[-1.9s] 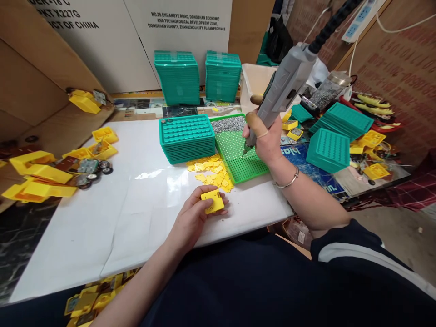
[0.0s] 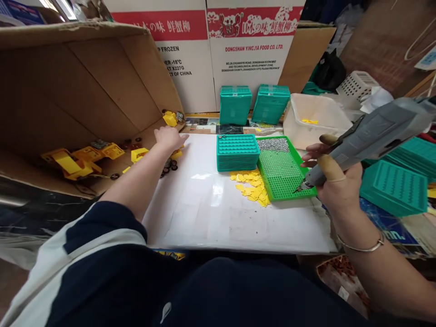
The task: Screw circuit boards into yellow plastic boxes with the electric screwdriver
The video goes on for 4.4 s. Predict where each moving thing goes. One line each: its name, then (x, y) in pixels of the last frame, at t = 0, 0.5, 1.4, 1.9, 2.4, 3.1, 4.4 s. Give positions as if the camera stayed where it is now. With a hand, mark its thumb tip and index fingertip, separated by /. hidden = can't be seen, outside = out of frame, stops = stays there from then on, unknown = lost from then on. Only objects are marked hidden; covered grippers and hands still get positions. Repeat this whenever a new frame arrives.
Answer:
gray electric screwdriver: (371, 138) (352, 130) stops
yellow plastic box: hidden (199, 195) (200, 215) (222, 227) (237, 220) (235, 218) (229, 217)
small circuit board: hidden (192, 178) (202, 192) (228, 202) (237, 204) (242, 200) (242, 200)
left hand: (188, 130)/(179, 139) (191, 198)/(199, 198) (200, 225)/(199, 221) (221, 236)/(221, 215) (239, 231)/(236, 212) (240, 218)/(237, 206) (239, 214)/(233, 207)

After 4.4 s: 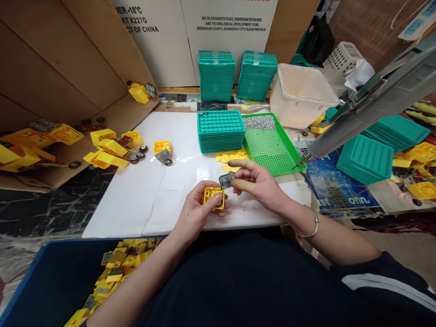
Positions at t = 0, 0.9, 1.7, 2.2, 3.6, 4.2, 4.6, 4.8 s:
gray electric screwdriver: (381, 98) (381, 98) (381, 98) (381, 98) (339, 86) (322, 98) (306, 110) (367, 97)
yellow plastic box: (214, 198) (216, 196) (221, 199) (226, 196) (245, 192) stops
small circuit board: (227, 180) hidden (221, 198) (226, 195) (245, 191) stops
left hand: (224, 194)/(218, 187) (221, 198)/(224, 187) (218, 201)/(228, 186) (225, 197)/(232, 185) (246, 191)/(250, 182) stops
right hand: (230, 185)/(228, 167) (228, 206)/(218, 205) (219, 196)/(219, 197) (334, 138)/(399, 93) (295, 107)/(292, 113) unknown

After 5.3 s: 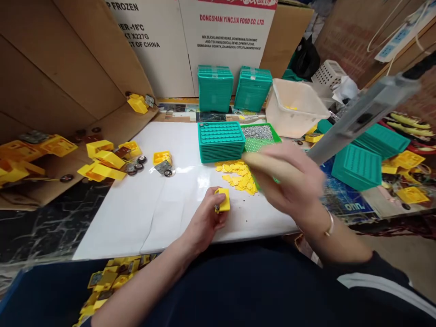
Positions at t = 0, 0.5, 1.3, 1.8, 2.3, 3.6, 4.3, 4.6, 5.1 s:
teal plastic battery tray: (221, 133) (221, 133) (221, 133) (220, 133) (219, 121) (355, 162) (362, 163) stops
left hand: (227, 195)/(225, 195) (214, 197)/(219, 193) (227, 208)/(218, 188) (220, 196)/(218, 190) (221, 199)/(218, 191) (223, 195)/(220, 189) (220, 197)/(220, 190) (223, 207)/(216, 188) (225, 213)/(225, 199)
right hand: (250, 166)/(243, 158) (205, 122)/(203, 125) (218, 194)/(218, 193) (228, 147)/(226, 144) (228, 132)/(227, 136) (355, 154)/(346, 158) (242, 136)/(241, 139) (226, 176)/(226, 177) (220, 205)/(230, 197)

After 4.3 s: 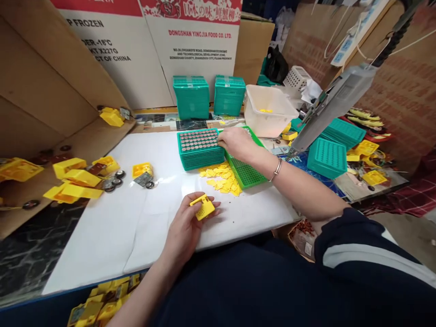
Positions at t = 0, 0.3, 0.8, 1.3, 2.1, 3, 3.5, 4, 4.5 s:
gray electric screwdriver: (332, 104) (332, 104) (332, 104) (332, 104) (332, 104) (332, 104) (332, 104) (290, 103) (285, 111)
yellow plastic box: (202, 207) (200, 203) (205, 212) (200, 219) (198, 210) (216, 209) (214, 210) (225, 207) (225, 206)
small yellow battery cover: hidden hidden hidden hidden (207, 201) (215, 205) (215, 206) (226, 203) (226, 203)
left hand: (203, 202)/(203, 195) (206, 211)/(198, 193) (209, 217)/(208, 203) (201, 211)/(205, 207) (199, 204)/(198, 198) (219, 212)/(220, 200) (221, 204)/(221, 201) (236, 200)/(231, 199) (234, 201)/(231, 199)
right hand: (221, 140)/(221, 143) (206, 180)/(207, 182) (204, 210)/(213, 200) (212, 181)/(214, 182) (213, 201)/(208, 200) (216, 206)/(213, 198) (300, 171)/(326, 147) (263, 127)/(264, 127) (257, 130)/(259, 129)

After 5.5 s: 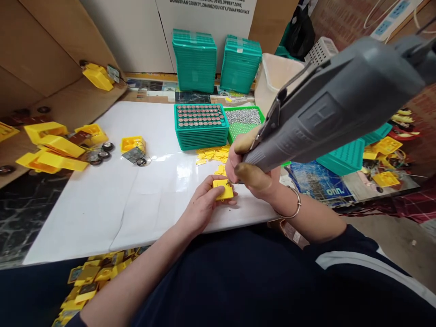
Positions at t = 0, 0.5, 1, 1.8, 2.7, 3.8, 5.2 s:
gray electric screwdriver: (339, 100) (372, 117) (349, 76) stops
yellow plastic box: (223, 189) (180, 240) hidden hidden hidden hidden hidden
yellow plastic box: (133, 145) (133, 145) (132, 147) (158, 194) (180, 181) (198, 189) (204, 192)
small circuit board: (134, 154) (134, 154) (135, 157) (175, 196) (189, 172) (211, 170) hidden
left hand: (226, 187)/(227, 180) (196, 222)/(197, 230) (118, 154)/(134, 150) (156, 203)/(152, 200) (187, 180)/(181, 184) (212, 194)/(201, 178) (211, 195)/(209, 181)

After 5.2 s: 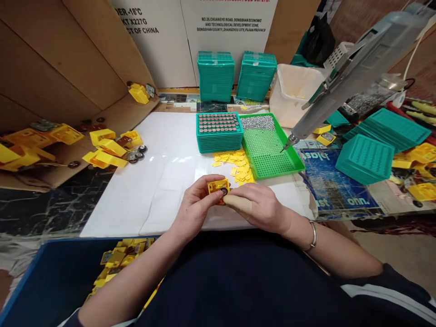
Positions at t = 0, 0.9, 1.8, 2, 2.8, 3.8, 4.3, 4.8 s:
gray electric screwdriver: (354, 73) (354, 73) (329, 94) (328, 96) (370, 106) (300, 105) (363, 92) (363, 92)
yellow plastic box: (219, 190) (222, 193) (240, 190) (240, 190) (241, 190) (241, 188) (212, 186) (214, 188)
small circuit board: hidden (221, 191) (240, 189) (240, 189) (241, 190) (241, 188) hidden hidden
left hand: (225, 193)/(224, 180) (220, 193)/(227, 178) (239, 188)/(243, 180) (239, 188)/(243, 179) (242, 189)/(244, 180) (244, 188)/(246, 180) (218, 180)/(217, 180) (211, 184)/(216, 178)
right hand: (233, 205)/(222, 201) (221, 189)/(222, 189) (290, 111)/(290, 117) (292, 113)/(288, 119) (284, 149)/(260, 143) (252, 156)/(245, 157) unknown

